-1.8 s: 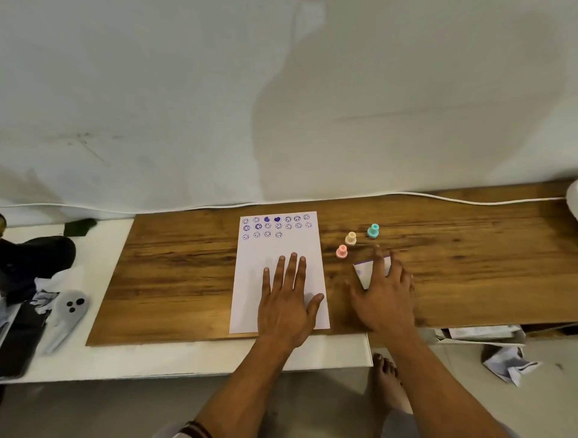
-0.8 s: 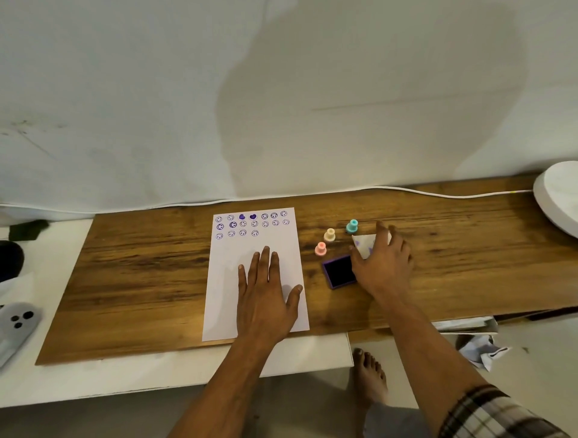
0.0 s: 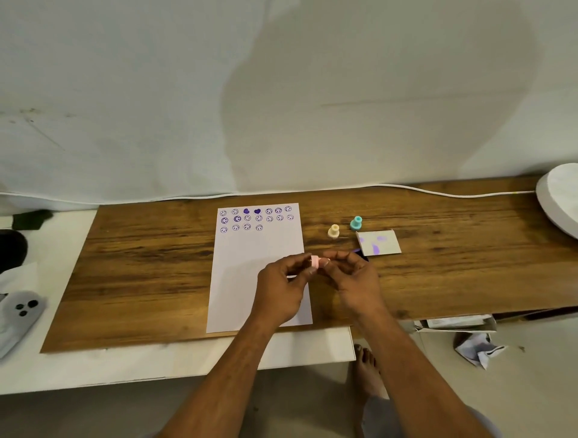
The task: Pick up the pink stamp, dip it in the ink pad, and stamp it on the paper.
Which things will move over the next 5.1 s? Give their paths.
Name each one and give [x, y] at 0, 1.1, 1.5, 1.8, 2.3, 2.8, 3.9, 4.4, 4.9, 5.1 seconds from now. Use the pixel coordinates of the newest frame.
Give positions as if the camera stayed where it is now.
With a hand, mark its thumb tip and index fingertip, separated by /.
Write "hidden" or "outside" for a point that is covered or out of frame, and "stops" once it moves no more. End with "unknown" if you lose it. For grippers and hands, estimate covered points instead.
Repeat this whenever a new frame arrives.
pink stamp: [321, 262] [340, 264] [339, 265] [340, 264] [297, 239] [263, 220] hidden [300, 237] [298, 258] [299, 256]
pink stamp cap: [313, 261] [279, 252] [273, 257] [271, 256] [261, 261] [261, 264] [262, 266] [259, 254] [283, 257] [288, 258]
left hand: [314, 270]/[311, 256] [280, 258]/[276, 250] [273, 264]/[268, 255] [270, 264]/[265, 256] [258, 269]/[257, 262] [258, 269]/[256, 261] [260, 273]/[256, 260] [259, 258]/[256, 250] [280, 264]/[282, 252] [284, 264]/[286, 252]
right hand: [323, 264]/[324, 255] [338, 270]/[337, 258] [338, 275]/[337, 257] [337, 275]/[338, 256] [295, 239]/[296, 230] [265, 220]/[261, 213] [266, 217]/[261, 214] [292, 236]/[296, 227] [299, 266]/[301, 253] [300, 264]/[301, 252]

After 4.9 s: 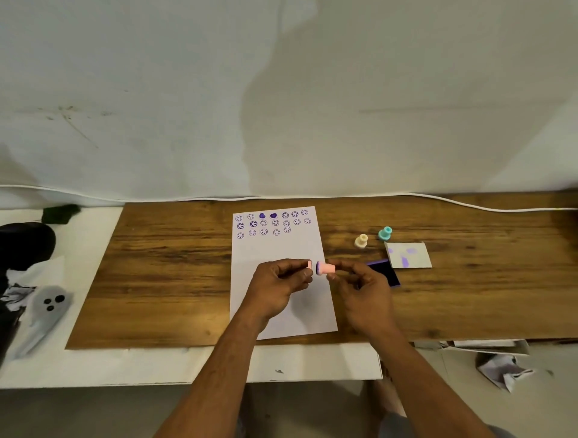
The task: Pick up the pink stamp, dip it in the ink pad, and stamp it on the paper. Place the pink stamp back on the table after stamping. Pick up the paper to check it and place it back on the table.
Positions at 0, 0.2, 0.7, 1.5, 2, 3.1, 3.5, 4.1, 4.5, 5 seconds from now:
pink stamp: [326, 268] [327, 266] [325, 270] [344, 253] stops
pink stamp cap: [310, 266] [315, 267] [316, 271] [342, 257] [342, 257] [342, 257] [342, 257] [342, 257] hidden hidden
ink-stained white ink pad cover: [408, 256] [408, 256] [408, 256] [408, 251] [410, 252] [379, 277] [384, 277] stops
white paper with purple stamp marks: [280, 269] [280, 269] [280, 269] [280, 269] [280, 269] [280, 269] [279, 269] [280, 268] [277, 241] [287, 260]
left hand: [308, 274]/[309, 261] [311, 274]/[314, 262] [314, 273]/[315, 264] [301, 271]/[299, 258] [298, 268]/[297, 257] [290, 264]/[286, 252] [272, 274]/[231, 254] [247, 260]/[244, 256] [240, 246]/[239, 241] [248, 250]/[248, 240]
right hand: [328, 277]/[331, 264] [329, 275]/[331, 263] [325, 279]/[328, 268] [389, 243]/[413, 231] [385, 243]/[432, 233] [348, 265]/[391, 246] [286, 307]/[294, 281] [289, 305]/[295, 279] [321, 269]/[338, 245] [334, 255]/[337, 248]

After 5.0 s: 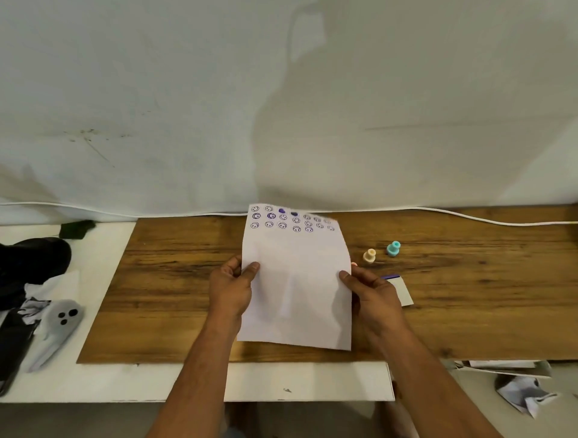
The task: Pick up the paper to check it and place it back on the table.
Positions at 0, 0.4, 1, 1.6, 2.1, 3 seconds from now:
white paper with purple stamp marks: [295, 275] [305, 272] [305, 259] [304, 256] [303, 254] [288, 278]
left hand: [257, 265]/[256, 255] [262, 271]/[256, 260] [260, 264]/[257, 256] [260, 262]/[256, 255] [258, 261]/[255, 253] [263, 291]/[257, 268]
right hand: [342, 271]/[345, 263] [348, 269]/[353, 263] [349, 263]/[353, 258] [349, 261]/[352, 256] [349, 260]/[352, 256] [323, 297]/[326, 287]

